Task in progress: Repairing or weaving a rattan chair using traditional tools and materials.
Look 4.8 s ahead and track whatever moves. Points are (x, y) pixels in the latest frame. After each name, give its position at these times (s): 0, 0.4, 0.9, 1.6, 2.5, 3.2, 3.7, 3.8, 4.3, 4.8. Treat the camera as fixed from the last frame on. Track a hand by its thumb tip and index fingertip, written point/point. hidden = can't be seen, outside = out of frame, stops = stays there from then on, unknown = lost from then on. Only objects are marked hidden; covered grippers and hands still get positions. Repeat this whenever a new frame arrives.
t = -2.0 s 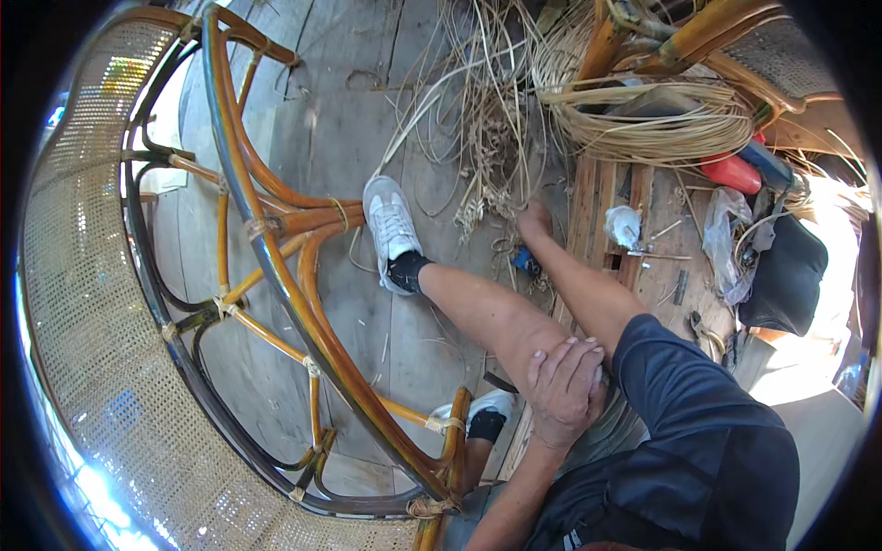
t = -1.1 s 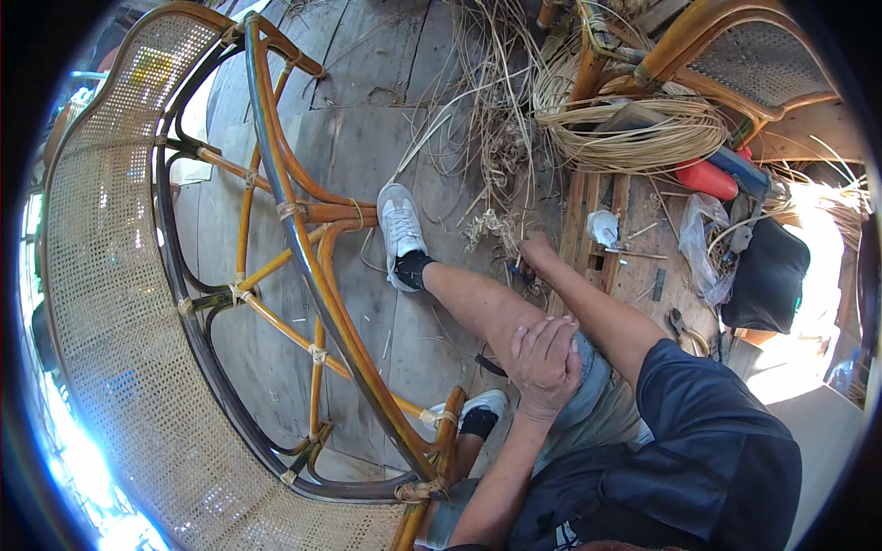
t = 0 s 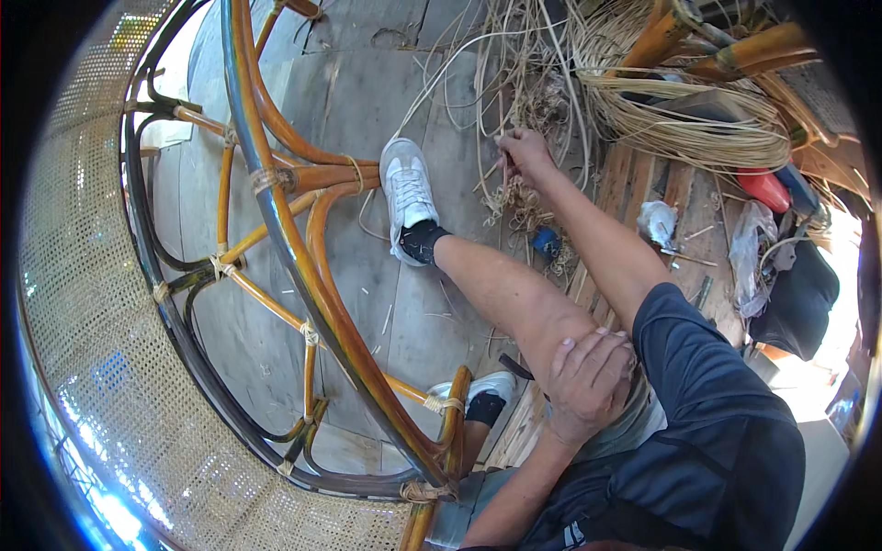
long thin rattan strip: (504, 117) (524, 137) (557, 259) (527, 330) (489, 529) (483, 503) (530, 468) (536, 467) (563, 478) (529, 505)
small grey sandpaper piece: (500, 141) (517, 161) (550, 204) (523, 174) hidden hidden (686, 341) (685, 346) (693, 376) (693, 376)
left hand: (617, 370)/(625, 347) (615, 357)/(621, 336) (554, 361)/(539, 343) (503, 488)/(505, 492) outside (483, 517)/(490, 512) (528, 487)/(529, 476) (533, 487)/(534, 476) (551, 489)/(555, 480) (529, 518)/(530, 508)
right hand: (496, 138)/(498, 145) (522, 165)/(519, 178) (551, 201)/(540, 211) (524, 160)/(515, 163) (482, 438)/(483, 436) (661, 335)/(649, 325) (699, 348)/(700, 337) (692, 356)/(694, 345) (614, 422)/(600, 413) (737, 248)/(724, 239)

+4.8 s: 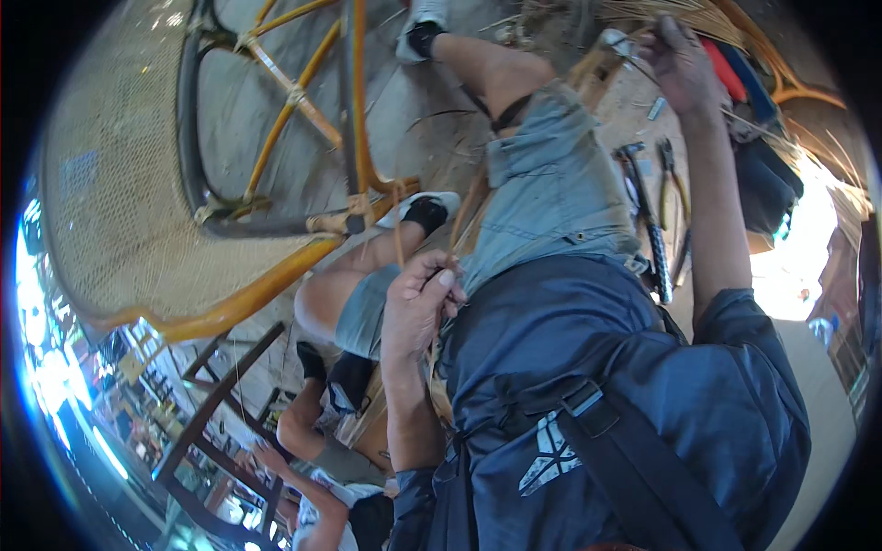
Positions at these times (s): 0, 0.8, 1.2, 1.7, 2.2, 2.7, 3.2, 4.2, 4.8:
long thin rattan strip: (452, 248) (474, 183) (498, 193) (484, 142) (531, 187) (503, 140) (482, 173) (438, 254) (477, 297)
small dark-handled knife: (697, 235) (691, 237) (683, 243) (600, 140) (651, 185) (522, 122) (528, 110) (499, 145) (499, 142)
left hand: (448, 269)/(452, 261) (471, 222)/(474, 200) (490, 212)/(495, 205) (487, 159)/(487, 151) (525, 205)/(520, 195) (499, 163)/(496, 176) (483, 199)/(472, 217) (390, 409)/(375, 393) (397, 201)/(471, 224)
right hand: (668, 25)/(657, 19) (695, 228)/(701, 224) (674, 248)/(689, 237) (598, 140)/(587, 116) (651, 168)/(635, 169) (531, 134)/(543, 117) (527, 120)/(546, 112) (507, 157)/(523, 143) (509, 154)/(522, 142)

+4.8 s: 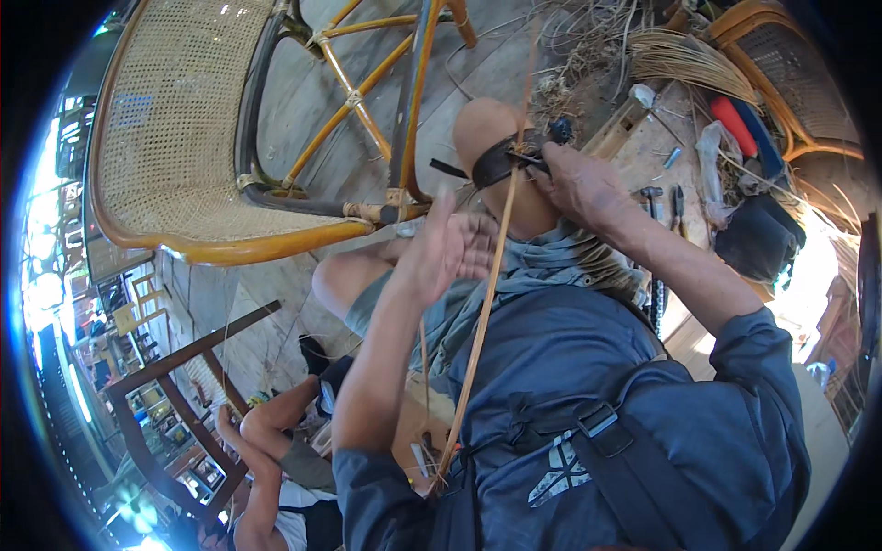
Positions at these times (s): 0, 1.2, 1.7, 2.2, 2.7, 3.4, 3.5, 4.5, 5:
rattan chair with woven cane back: (269, 124) (269, 124) (269, 124) (234, 118) (259, 98) (238, 147) (253, 121) (298, 81) (298, 81)
long thin rattan strip: (489, 296) (436, 301) (464, 254) (503, 253) (492, 221) (525, 191) (535, 190) (484, 274) (256, 125)
small dark-handled knife: (532, 160) (657, 207) (680, 210) stops
left hand: (439, 185)/(496, 225) (430, 331)/(436, 323) (389, 262)/(377, 249) (176, 218)/(202, 197) (186, 241)/(210, 237) (234, 313)/(249, 289) (236, 293)/(249, 268) (455, 319)/(446, 312) unknown
right hand: (539, 171)/(551, 164) (655, 217)/(657, 207) (484, 169)/(472, 175) (496, 142)/(489, 144) (475, 103)/(466, 108) (466, 47)/(473, 60) (474, 26)/(481, 36) (503, 254)/(503, 252) (690, 15)/(685, 5)

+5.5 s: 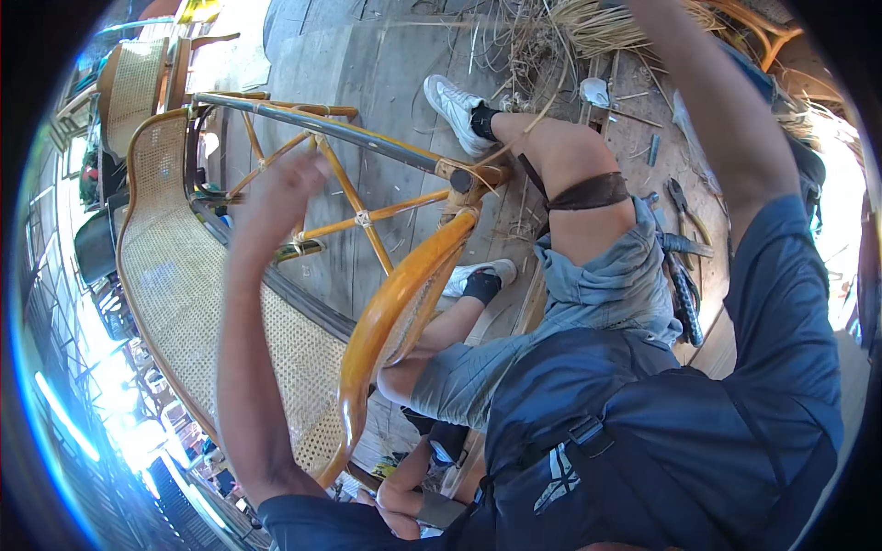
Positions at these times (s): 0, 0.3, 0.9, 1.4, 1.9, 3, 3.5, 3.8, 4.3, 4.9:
long thin rattan strip: (537, 117) (481, 174) (504, 184) (517, 196) (451, 204) (482, 181) (481, 184) (478, 187) (427, 219) (425, 210)
thin glue applicator stick: (635, 117) (635, 117) (635, 117) (635, 117) hidden (661, 122) (613, 89) (609, 86) (603, 81) (616, 80)
left hand: (315, 168)/(305, 162) (419, 217)/(419, 216) (465, 204)/(477, 193) (476, 210)/(490, 197) (425, 216)/(436, 216) (441, 198)/(438, 201) (413, 205)/(417, 188) (398, 198)/(399, 194) (363, 187)/(364, 188) (364, 183)/(365, 180)
right hand: outside (514, 143)/(510, 145) (533, 171)/(524, 175) (557, 189)/(550, 193) (529, 172)/(529, 166) (670, 137)/(669, 123) (622, 88)/(616, 81) (606, 87)/(605, 83) (602, 77)/(610, 82) (617, 72)/(615, 73)

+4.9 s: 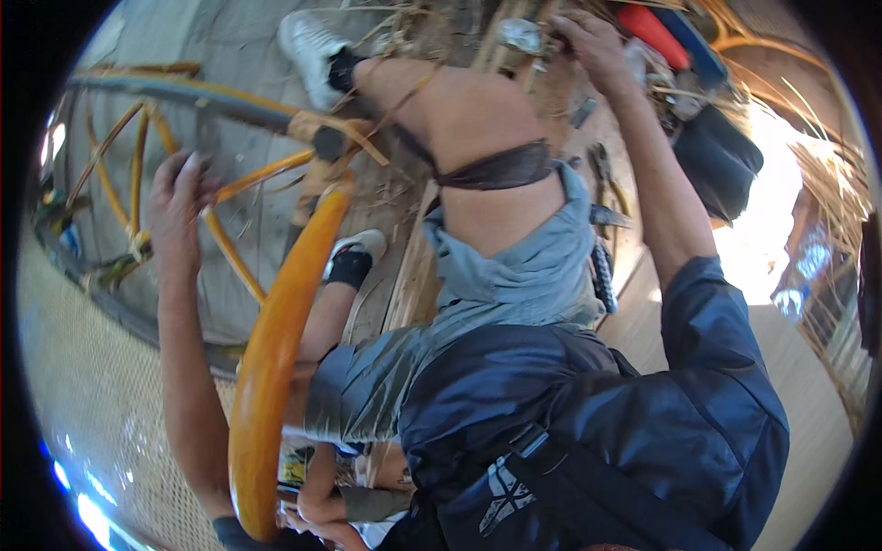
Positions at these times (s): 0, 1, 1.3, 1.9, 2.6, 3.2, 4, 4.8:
long thin rattan strip: (276, 186) (246, 185) (248, 186) (266, 178) (263, 186) (254, 184) (259, 179) (250, 182)
thin glue applicator stick: (551, 28) hidden hidden hidden (538, 30) (555, 4) hidden (349, 154)
left hand: (191, 159)/(194, 153) (188, 145)/(195, 141) (188, 146)/(195, 143) (184, 146)/(194, 144) (186, 146)/(193, 146) (191, 141)/(198, 136) stops
right hand: (562, 20)/(556, 20) (331, 53)/(307, 52) (286, 145)/(295, 133) outside (521, 14)/(529, 15) outside (297, 130)/(321, 119) (398, 176)/(376, 162)

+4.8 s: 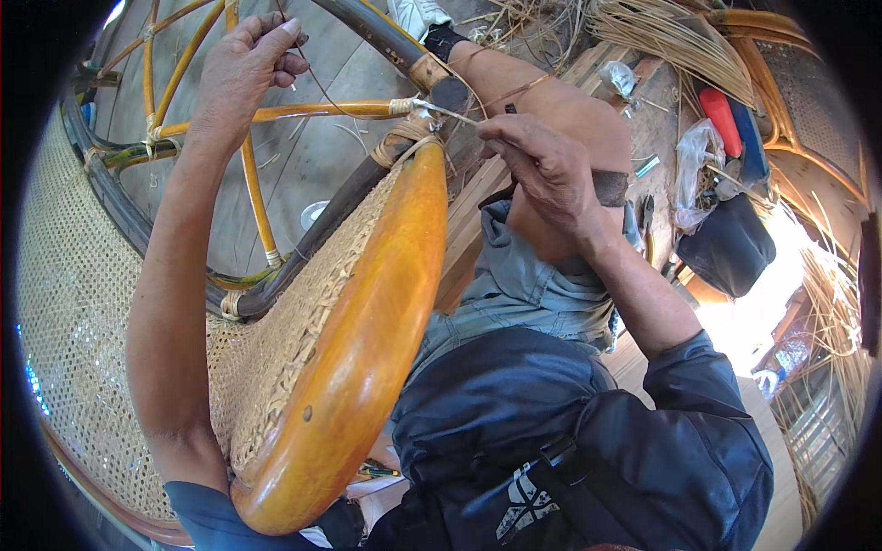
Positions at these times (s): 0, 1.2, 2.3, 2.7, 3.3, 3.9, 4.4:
thin glue applicator stick: (452, 114) (644, 86) (448, 66) (434, 85) (464, 141) (471, 140) (465, 146)
right hand: (495, 154)/(483, 132) (645, 93)/(645, 89) (474, 51)/(471, 50) (456, 78)/(449, 71) (509, 176)/(500, 157) (500, 174)/(500, 162) (501, 183)/(501, 174)

